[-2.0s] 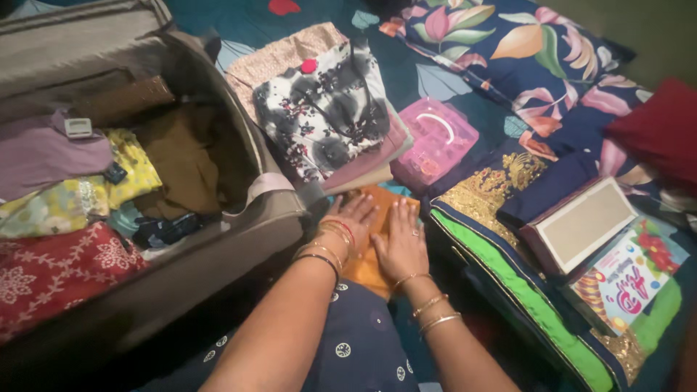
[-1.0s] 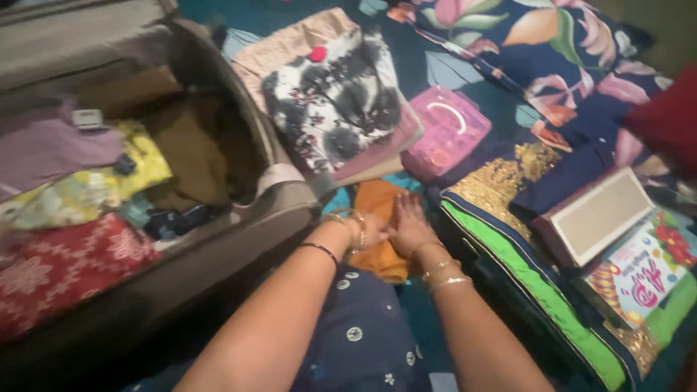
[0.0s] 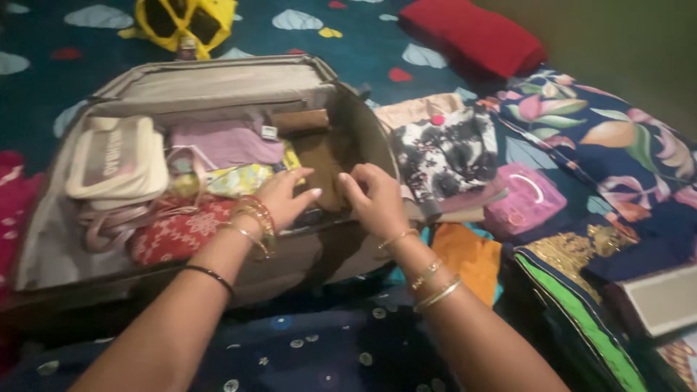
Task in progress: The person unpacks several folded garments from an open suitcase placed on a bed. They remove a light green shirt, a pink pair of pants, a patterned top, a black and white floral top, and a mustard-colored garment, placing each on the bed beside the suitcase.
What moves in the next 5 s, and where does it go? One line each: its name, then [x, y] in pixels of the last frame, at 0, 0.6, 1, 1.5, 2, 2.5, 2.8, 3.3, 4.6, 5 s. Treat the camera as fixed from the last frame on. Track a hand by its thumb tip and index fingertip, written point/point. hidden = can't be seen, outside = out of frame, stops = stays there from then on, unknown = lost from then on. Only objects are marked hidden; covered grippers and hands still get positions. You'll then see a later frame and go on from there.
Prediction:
cream zippered wash bag: [115, 159] [115, 159] [115, 159] [115, 159] [126, 162] [110, 167] [129, 210] [167, 209] [185, 211] [193, 209]
left hand: [316, 193]/[308, 171] [173, 242]/[148, 210] [183, 248]/[152, 208] [187, 246]/[167, 213] [183, 247]/[172, 223] [138, 196]/[136, 201] [167, 215]/[159, 226] [149, 206]/[152, 207] [145, 216]/[153, 210] [153, 216]/[154, 211]
right hand: [345, 175]/[355, 186] [297, 234]/[307, 209] [280, 224]/[285, 205] [194, 201]/[197, 196] [162, 172]/[179, 181] [177, 189]/[189, 189] [172, 269]/[172, 261] [223, 197]/[220, 200] [253, 181]/[241, 174] [256, 189]/[259, 189]

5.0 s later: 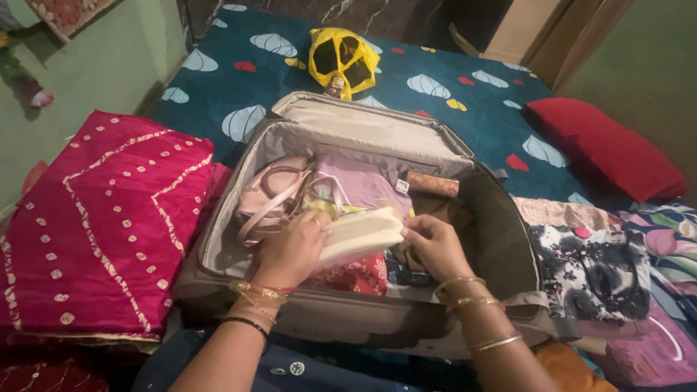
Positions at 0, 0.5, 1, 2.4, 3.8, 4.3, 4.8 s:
cream zippered wash bag: [357, 237] [356, 250] [351, 246] [331, 209] [364, 236] [360, 236] [358, 230]
left hand: [325, 233]/[325, 229] [333, 239]/[329, 235] [337, 238]/[326, 243] [308, 179]/[319, 197] [333, 233]/[336, 223] [335, 252]/[333, 209] [335, 262]/[330, 206]
right hand: [404, 232]/[403, 232] [405, 244]/[402, 248] [398, 213]/[402, 216] [337, 281]/[345, 276] [371, 258]/[370, 245] [370, 263]/[370, 244] [351, 257]/[340, 228]

